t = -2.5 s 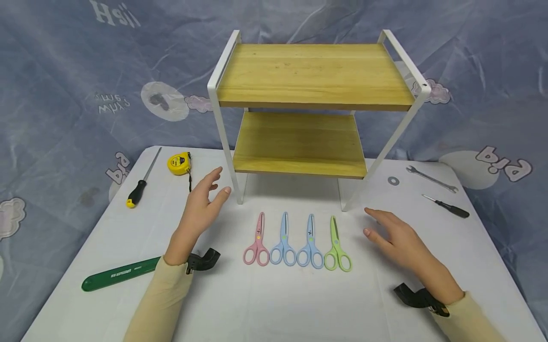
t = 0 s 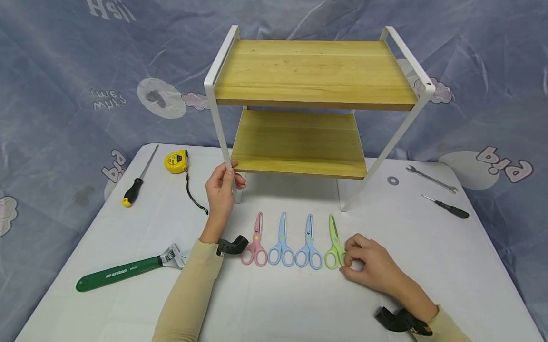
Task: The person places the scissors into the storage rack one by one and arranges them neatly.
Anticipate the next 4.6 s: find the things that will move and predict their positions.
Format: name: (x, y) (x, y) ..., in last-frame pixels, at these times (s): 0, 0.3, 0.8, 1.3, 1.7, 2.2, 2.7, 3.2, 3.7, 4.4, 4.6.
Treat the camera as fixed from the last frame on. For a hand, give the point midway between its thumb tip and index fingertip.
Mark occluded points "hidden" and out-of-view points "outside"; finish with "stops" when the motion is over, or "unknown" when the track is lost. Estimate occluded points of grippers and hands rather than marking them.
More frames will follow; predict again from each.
green scissors: (336, 245) (336, 246) (340, 244) (340, 244) (339, 243) (343, 240) (342, 240) (345, 239) (343, 243) stops
right hand: (352, 270) (352, 269) (358, 266) (358, 262) (352, 260) (357, 248) (357, 248) (359, 246) (360, 252) (358, 257) (357, 259)

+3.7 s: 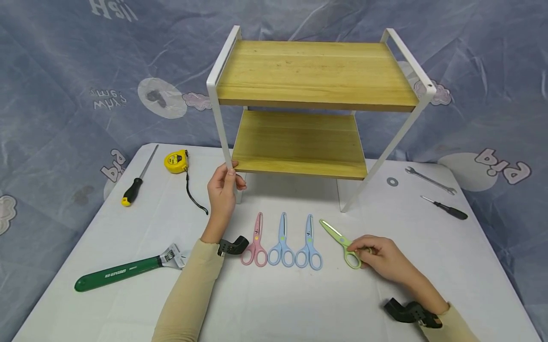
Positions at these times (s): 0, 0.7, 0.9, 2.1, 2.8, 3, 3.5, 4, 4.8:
green scissors: (343, 243) (343, 243) (343, 244) (339, 252) (338, 246) (338, 244) (338, 242) (334, 231) (325, 216)
right hand: (360, 252) (358, 257) (357, 260) (348, 273) (349, 260) (350, 255) (350, 255) (348, 246) (340, 240)

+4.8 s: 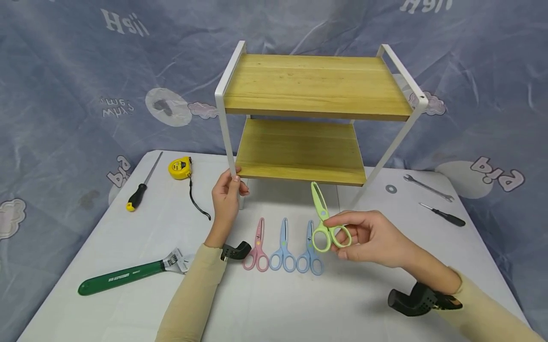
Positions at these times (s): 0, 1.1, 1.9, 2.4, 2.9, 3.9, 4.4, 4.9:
green scissors: (325, 219) (314, 164) (270, 88) (246, 88) stops
right hand: (340, 242) (325, 183) (269, 104) (245, 99) (249, 96) stops

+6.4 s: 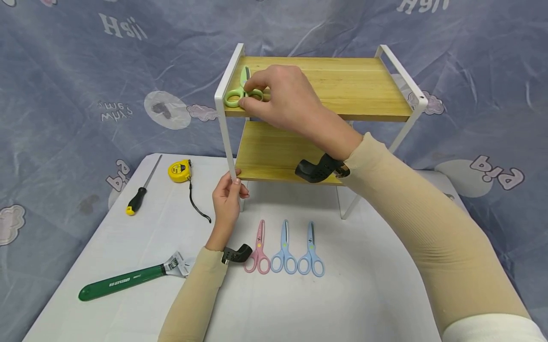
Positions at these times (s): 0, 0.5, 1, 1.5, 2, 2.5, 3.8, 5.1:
right hand: (251, 98) (258, 100) (263, 102) (260, 94) (289, 98) (312, 170) (328, 256) (322, 274)

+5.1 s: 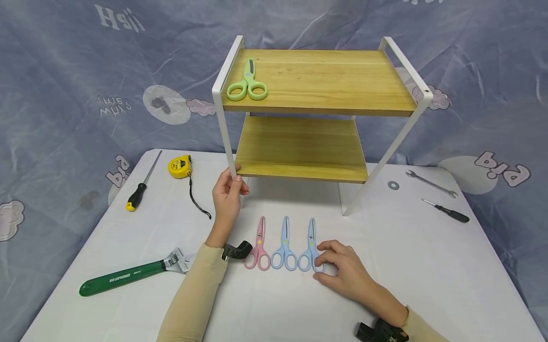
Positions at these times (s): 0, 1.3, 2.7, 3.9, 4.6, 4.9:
blue scissors: (313, 249) (316, 248) (316, 249) (316, 246) (315, 228) (318, 214)
right hand: (323, 271) (327, 264) (320, 266) (321, 263) (328, 248) (332, 234)

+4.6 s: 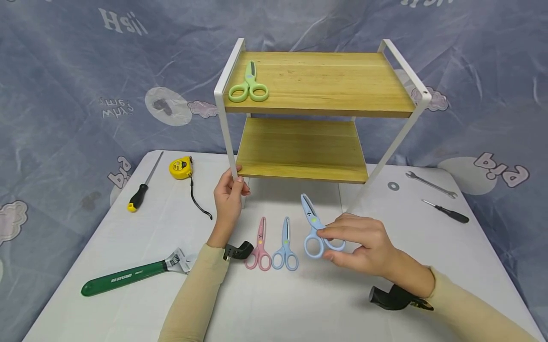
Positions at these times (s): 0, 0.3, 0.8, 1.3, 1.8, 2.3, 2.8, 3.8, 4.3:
blue scissors: (316, 227) (319, 213) (319, 183) (325, 133) (309, 89) (296, 76) (294, 79) (287, 82) (286, 83)
right hand: (328, 247) (332, 233) (336, 199) (341, 151) (321, 105) (300, 85) (298, 85) (295, 92) (294, 94)

